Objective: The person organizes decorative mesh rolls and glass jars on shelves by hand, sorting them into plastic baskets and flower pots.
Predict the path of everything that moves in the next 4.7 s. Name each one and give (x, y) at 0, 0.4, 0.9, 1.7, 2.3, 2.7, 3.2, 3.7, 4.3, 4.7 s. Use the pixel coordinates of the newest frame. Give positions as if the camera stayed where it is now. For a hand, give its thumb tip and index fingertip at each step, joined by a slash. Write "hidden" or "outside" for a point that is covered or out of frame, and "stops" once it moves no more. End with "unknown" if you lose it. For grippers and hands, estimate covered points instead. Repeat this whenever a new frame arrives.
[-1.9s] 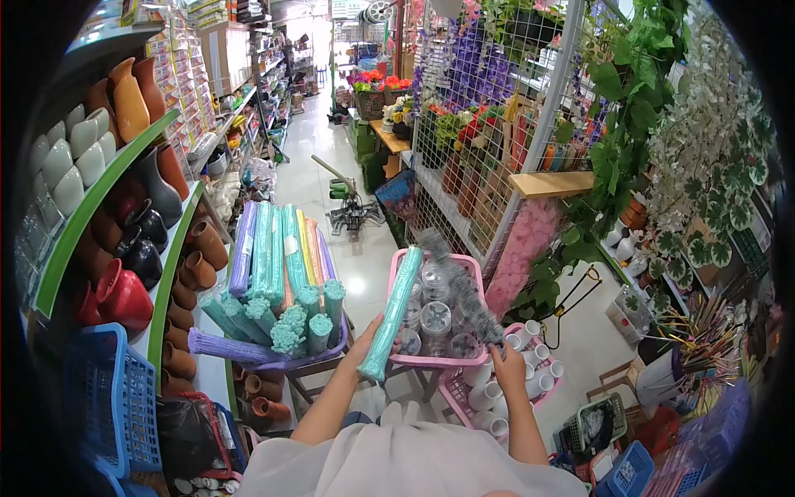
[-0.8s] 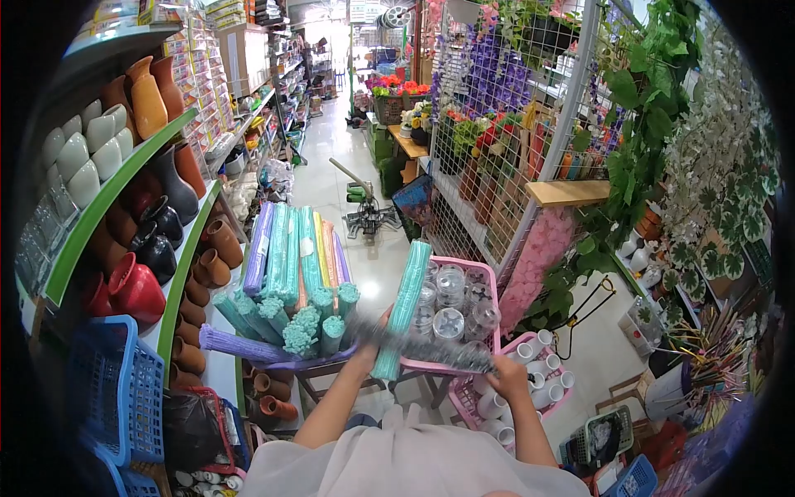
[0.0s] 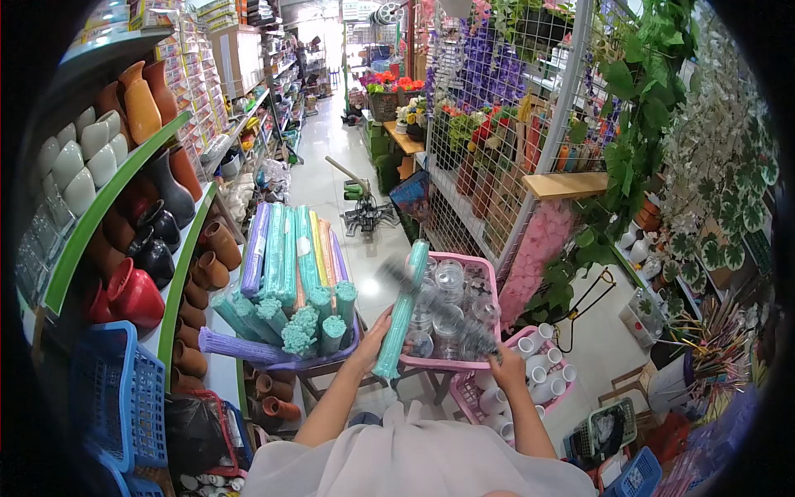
gray fluffy duster: (445, 313) (433, 325) (425, 315) (417, 331) stops
teal wrapped bundle of sticks: (402, 311) (405, 318) (392, 321) (377, 350) (267, 491) hidden hidden hidden hidden hidden
left hand: (387, 317)/(397, 312) (394, 326)/(397, 316) (383, 332)/(385, 317) (373, 378)/(365, 344) outside unknown
right hand: (485, 360)/(494, 347) (481, 365)/(488, 355) (455, 350)/(462, 334) (415, 349)/(413, 347) outside/(267, 496) unknown

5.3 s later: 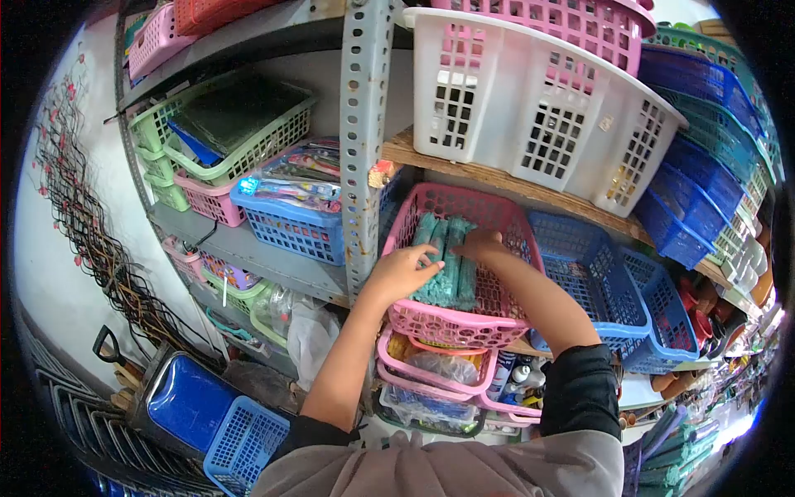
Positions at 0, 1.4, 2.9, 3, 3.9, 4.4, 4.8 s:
teal bundle of sticks with frayed end: (663, 477) (663, 477) (690, 452) (697, 455) (677, 481) (670, 475) (669, 495)
left hand: (440, 267)/(433, 254) (669, 464)/(671, 464) (689, 460)/(695, 448) (700, 460)/(702, 450) (694, 464)/(693, 478) (687, 458)/(683, 476) (686, 479)/outside
right hand: (450, 255)/(472, 245) (672, 494)/(672, 493) outside/(675, 494) unknown

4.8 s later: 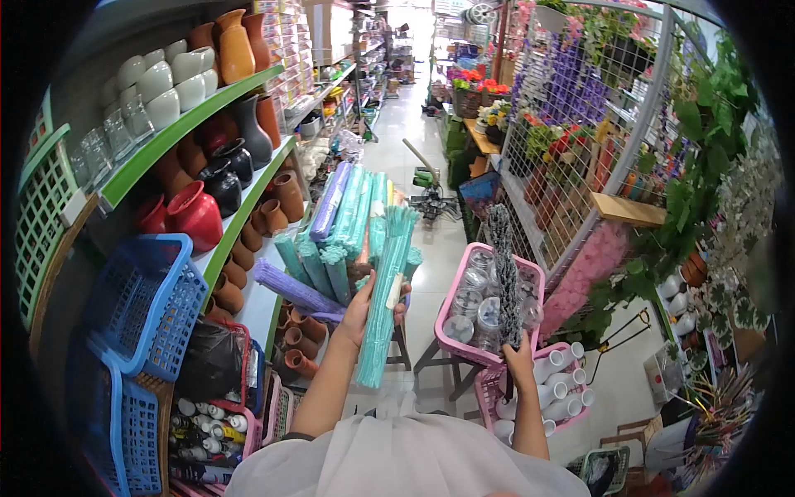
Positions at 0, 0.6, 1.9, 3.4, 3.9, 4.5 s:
gray fluffy duster: (507, 280) (499, 292) (525, 305) (519, 292) (513, 296) (471, 331)
teal bundle of sticks with frayed end: (386, 296) (448, 301) (475, 301) (447, 306) (448, 307) (455, 307)
left hand: (370, 271)/(402, 277) (446, 278)/(466, 292) (470, 284)/(488, 296) (442, 291)/(455, 284) (448, 297)/(453, 293) (444, 292)/(454, 284)
right hand: (505, 344)/(512, 330) (521, 356)/(532, 343) (548, 362)/(559, 351) (524, 353)/(536, 343) (529, 357)/(541, 349) (512, 371)/(519, 358)

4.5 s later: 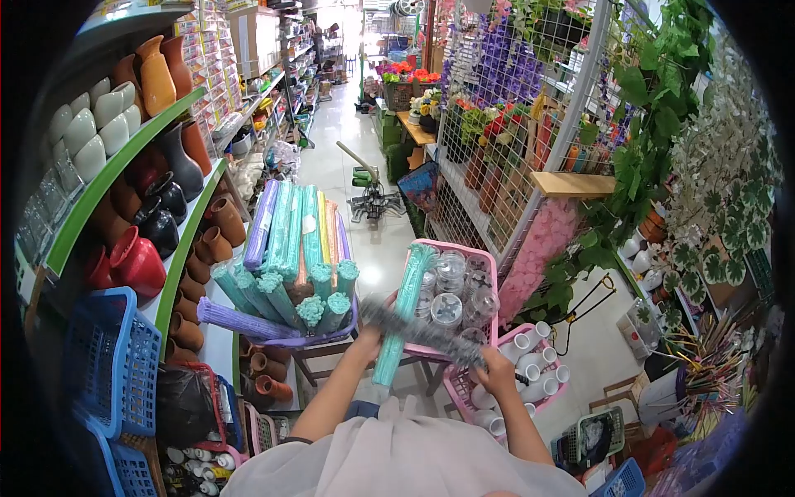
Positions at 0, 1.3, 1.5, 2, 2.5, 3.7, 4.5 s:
gray fluffy duster: (425, 334) (417, 309) (422, 314) stops
teal bundle of sticks with frayed end: (402, 314) (392, 315) (394, 319) (377, 319) (270, 344) hidden hidden
left hand: (387, 302)/(397, 291) (380, 308)/(383, 297) (392, 318)/(387, 297) (381, 337)/(368, 308) (295, 377)/(271, 349) unknown
right hand: (475, 367)/(480, 353) (437, 339)/(436, 323) (422, 323)/(425, 312) (386, 313)/(385, 299) (289, 350)/(281, 322) unknown

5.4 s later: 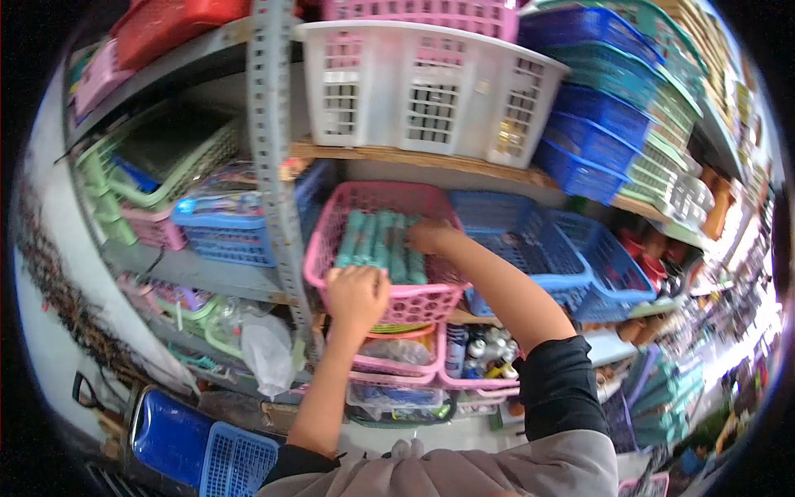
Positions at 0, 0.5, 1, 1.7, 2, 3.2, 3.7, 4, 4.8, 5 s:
gray fluffy duster: outside outside outside outside outside (632, 495) outside (642, 485) (635, 493) outside
teal bundle of sticks with frayed end: (416, 251) (493, 261) hidden hidden hidden hidden hidden hidden hidden hidden
teal wrapped bundle of sticks: hidden hidden hidden (681, 438) (693, 463) (655, 480) (663, 465) (662, 471) stops
left hand: (382, 274)/(376, 280) (592, 317)/(598, 308) (668, 402)/(674, 397) (668, 437)/(683, 419) (676, 439)/(691, 424) (648, 488)/(656, 477) (667, 462)/(665, 466) (667, 462)/(661, 475) (665, 462)/(658, 477) (661, 467)/(652, 481)
right hand: (409, 247)/(413, 240) (595, 333)/(596, 319) (687, 410)/(689, 413) (687, 438)/(691, 438) unknown

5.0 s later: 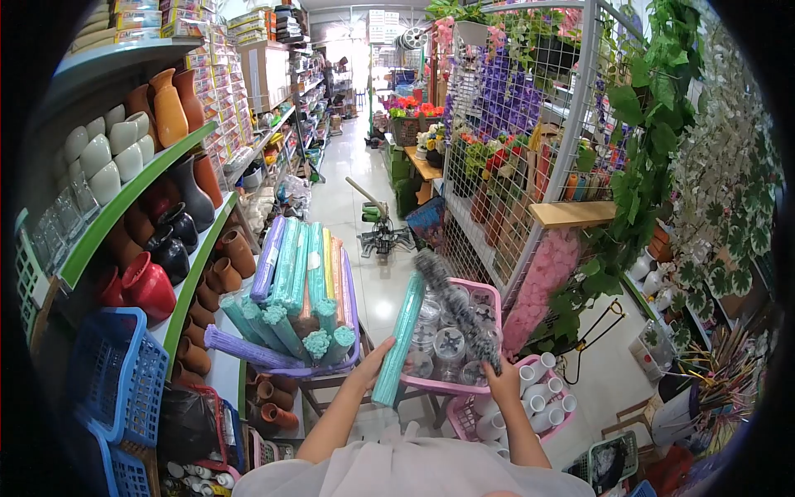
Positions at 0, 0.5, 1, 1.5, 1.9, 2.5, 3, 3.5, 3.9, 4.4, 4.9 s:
gray fluffy duster: (461, 311) (408, 365) (429, 342) (461, 312) (460, 313) (430, 351) (468, 313) (440, 337) (482, 309) (420, 338) (423, 349)
left hand: (391, 339)/(408, 348) (378, 333)/(398, 343) (383, 333)/(398, 332) (384, 328)/(405, 332) (395, 330)/(406, 324) (391, 336)/(406, 331) (397, 334)/(407, 326) (396, 337)/(407, 335) (397, 335)/(406, 329) (382, 338)/(387, 328) (390, 346)/(385, 330)
right hand: (483, 365)/(489, 360) (466, 384)/(472, 371) (468, 382)/(473, 370) (480, 370)/(488, 361) (483, 370)/(493, 361) (477, 385)/(482, 374) (491, 370)/(498, 364) (478, 382)/(486, 371) (490, 354)/(499, 349) (448, 374)/(444, 353) (441, 374)/(442, 358)

